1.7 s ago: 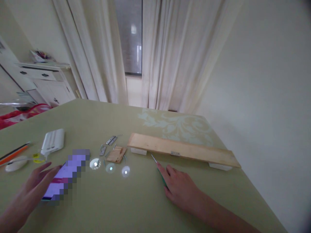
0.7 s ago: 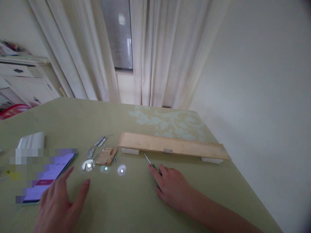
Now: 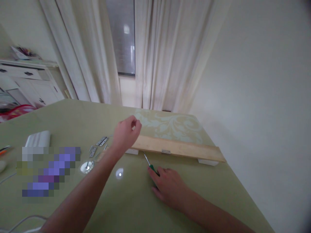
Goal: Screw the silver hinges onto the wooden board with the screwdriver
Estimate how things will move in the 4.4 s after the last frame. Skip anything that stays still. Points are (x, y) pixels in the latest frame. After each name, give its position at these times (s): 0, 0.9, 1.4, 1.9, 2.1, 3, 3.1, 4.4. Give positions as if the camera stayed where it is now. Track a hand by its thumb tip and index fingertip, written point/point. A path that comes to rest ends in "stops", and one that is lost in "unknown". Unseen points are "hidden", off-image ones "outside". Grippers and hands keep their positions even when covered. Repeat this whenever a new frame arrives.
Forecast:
green-handled screwdriver: (152, 168) (153, 174) (152, 175) (154, 176) (157, 173) (196, 137) (198, 138) (193, 138)
left hand: (138, 122)/(136, 128) (112, 161)/(116, 164) (116, 158)/(116, 163) (117, 157)/(120, 160) (115, 157)/(119, 160) (125, 160)/(129, 164) (141, 154)/(143, 158) (169, 151)/(171, 153)
right hand: (153, 188)/(148, 169) (165, 186)/(156, 178) (165, 186)/(156, 178) (165, 188)/(156, 178) (168, 186)/(160, 176) (206, 124)/(208, 130) (205, 126)/(206, 132) (195, 129)/(198, 134)

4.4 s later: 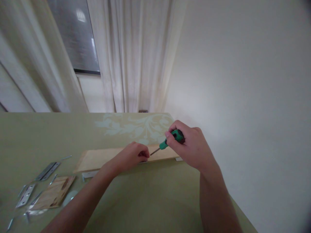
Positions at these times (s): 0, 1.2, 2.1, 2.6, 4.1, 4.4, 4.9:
green-handled screwdriver: (166, 144) (150, 141) (152, 146) (151, 144) (149, 142) (151, 145) (151, 144)
left hand: (146, 159)/(148, 161) (149, 160)/(147, 160) (147, 163)/(152, 151) stops
right hand: (167, 133)/(170, 137) (141, 132)/(145, 129) (150, 140)/(158, 135) (151, 147)/(150, 135) (150, 144)/(148, 132) (145, 138)/(154, 132) (152, 145)/(152, 134)

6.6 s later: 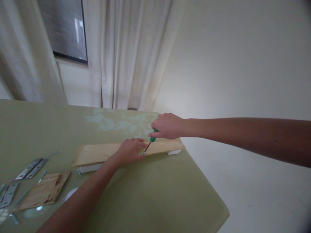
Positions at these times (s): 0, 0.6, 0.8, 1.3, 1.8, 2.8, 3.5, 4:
right hand: (151, 137)/(158, 133) (152, 134)/(157, 130) (157, 137)/(156, 137) (158, 136)/(156, 137) (158, 142)/(157, 138) (155, 137)/(160, 137) (154, 141)/(154, 131) (148, 137)/(145, 128)

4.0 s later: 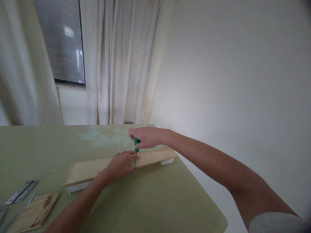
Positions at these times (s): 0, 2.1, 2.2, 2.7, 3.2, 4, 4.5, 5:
left hand: (133, 170)/(138, 159) (131, 169)/(133, 162) (132, 169)/(133, 163) (131, 169)/(133, 160) (132, 168)/(134, 161) (131, 170)/(135, 158) (133, 170)/(137, 157) (133, 170)/(138, 157)
right hand: (135, 149)/(133, 140) (132, 150)/(126, 140) (132, 148)/(128, 137) (136, 149)/(135, 140) (132, 156)/(128, 150) (136, 146)/(137, 143) unknown

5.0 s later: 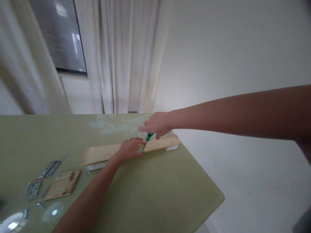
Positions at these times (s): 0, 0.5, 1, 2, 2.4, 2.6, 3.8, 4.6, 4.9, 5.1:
right hand: (152, 137)/(147, 133) (152, 139)/(148, 136) (151, 143)/(147, 142) (151, 141)/(154, 139) (152, 140)/(152, 142) (151, 140)/(154, 138) (152, 140)/(154, 140) (148, 141)/(145, 137) (144, 134)/(146, 130) (145, 137)/(142, 133)

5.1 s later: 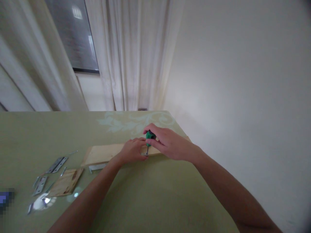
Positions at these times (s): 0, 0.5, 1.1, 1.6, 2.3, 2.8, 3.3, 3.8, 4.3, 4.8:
green-handled screwdriver: (149, 140) (155, 135) (155, 137) (152, 138) (153, 138) (153, 137) (154, 137) (152, 139) (162, 135) (156, 139)
left hand: (146, 157)/(149, 146) (145, 156)/(148, 147) (144, 155)/(146, 147) (145, 155)/(146, 147) (145, 156)/(148, 147) (145, 156)/(149, 147) (145, 156)/(150, 147) (145, 156)/(149, 147) (139, 156)/(150, 149) (142, 156)/(145, 155)
right hand: (146, 141)/(144, 135) (152, 133)/(146, 124) (148, 134)/(144, 128) (145, 134)/(144, 128) (150, 137)/(142, 128) (152, 134)/(147, 127) (152, 138)/(147, 130) (150, 139)/(145, 133) (161, 134)/(160, 125) (152, 141)/(152, 132)

